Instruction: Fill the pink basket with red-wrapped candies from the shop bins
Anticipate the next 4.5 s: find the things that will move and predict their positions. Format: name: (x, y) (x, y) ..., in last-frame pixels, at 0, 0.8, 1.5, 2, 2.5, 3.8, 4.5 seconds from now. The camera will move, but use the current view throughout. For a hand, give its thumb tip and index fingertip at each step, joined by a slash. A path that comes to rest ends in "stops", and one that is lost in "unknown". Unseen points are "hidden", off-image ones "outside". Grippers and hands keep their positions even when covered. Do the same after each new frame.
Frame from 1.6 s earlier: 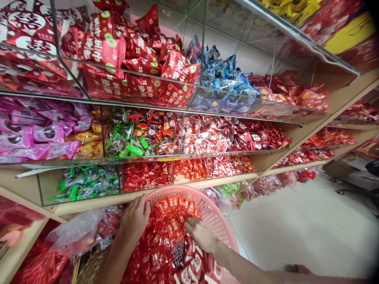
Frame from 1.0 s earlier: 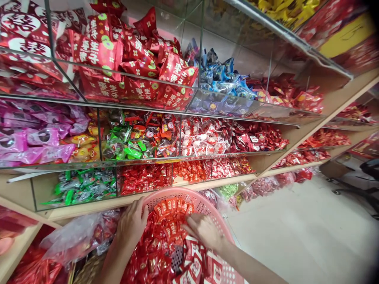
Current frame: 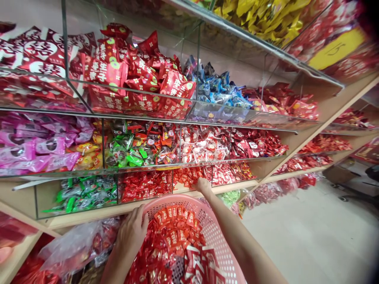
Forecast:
pink plastic basket: (180, 251) (181, 251) (175, 264) (175, 264) (175, 264) (177, 259) (176, 258)
small bunch of red-orange candies: hidden hidden (176, 222) (179, 231) (181, 233) (192, 230) hidden
left hand: (145, 215)/(145, 205) (145, 215)/(145, 205) (174, 221)/(175, 221) (173, 228)/(175, 227) (174, 229)/(176, 227) (138, 212)/(140, 210) (139, 213)/(141, 210)
right hand: (193, 186)/(197, 184) (195, 184)/(199, 184) (180, 231)/(178, 228) (186, 232)/(183, 235) (189, 235)/(187, 242) (192, 239)/(189, 231) (195, 237)/(190, 237)

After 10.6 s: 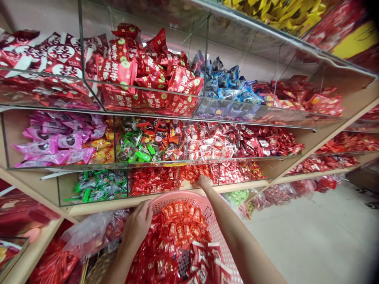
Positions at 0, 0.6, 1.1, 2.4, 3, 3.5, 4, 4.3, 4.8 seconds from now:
right hand: (194, 184)/(199, 181) (198, 198)/(201, 200) (183, 231)/(186, 226) (183, 230)/(182, 226) (197, 179)/(200, 180) (191, 184)/(196, 181) unknown

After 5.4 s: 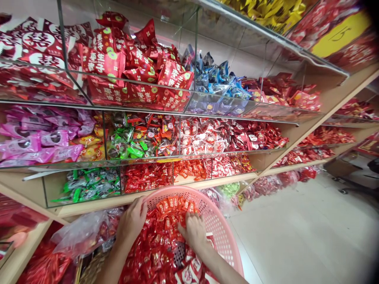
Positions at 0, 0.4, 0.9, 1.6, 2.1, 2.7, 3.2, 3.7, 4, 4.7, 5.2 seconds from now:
right hand: (181, 223)/(186, 217) (177, 226)/(184, 218) (181, 226)/(183, 215) (205, 175)/(205, 176) (205, 175)/(206, 175) (202, 209)/(205, 210) (191, 225)/(195, 228) (189, 224)/(187, 225) (190, 223)/(190, 224) (189, 226)/(190, 232) (197, 175)/(198, 174)

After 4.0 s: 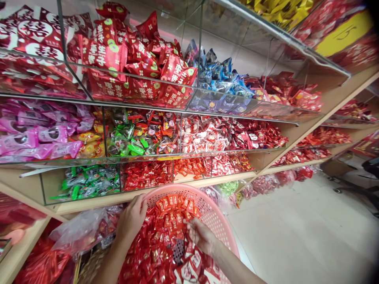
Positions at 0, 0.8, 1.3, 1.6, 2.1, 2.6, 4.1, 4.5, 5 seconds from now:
right hand: (189, 220)/(189, 221) (189, 224)/(190, 229) (197, 173)/(197, 172) (195, 176)/(197, 173) (194, 179)/(197, 173) (193, 178)/(197, 172) (191, 206)/(187, 204) (182, 207)/(180, 203) (180, 205)/(180, 203)

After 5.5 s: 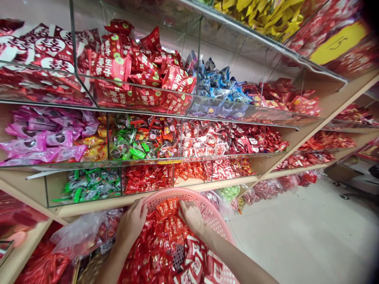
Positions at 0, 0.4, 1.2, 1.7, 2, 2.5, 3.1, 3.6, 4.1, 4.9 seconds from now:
red-orange wrapped candy: hidden hidden hidden hidden hidden hidden (207, 182) (202, 219) hidden hidden
right hand: (181, 209)/(180, 208) (179, 207)/(178, 205) (198, 168)/(196, 166) (197, 168)/(193, 164) (196, 168)/(192, 163) (196, 170)/(193, 164) (206, 186)/(208, 182) (204, 225)/(202, 213) (181, 229)/(178, 217) (178, 206)/(178, 194)

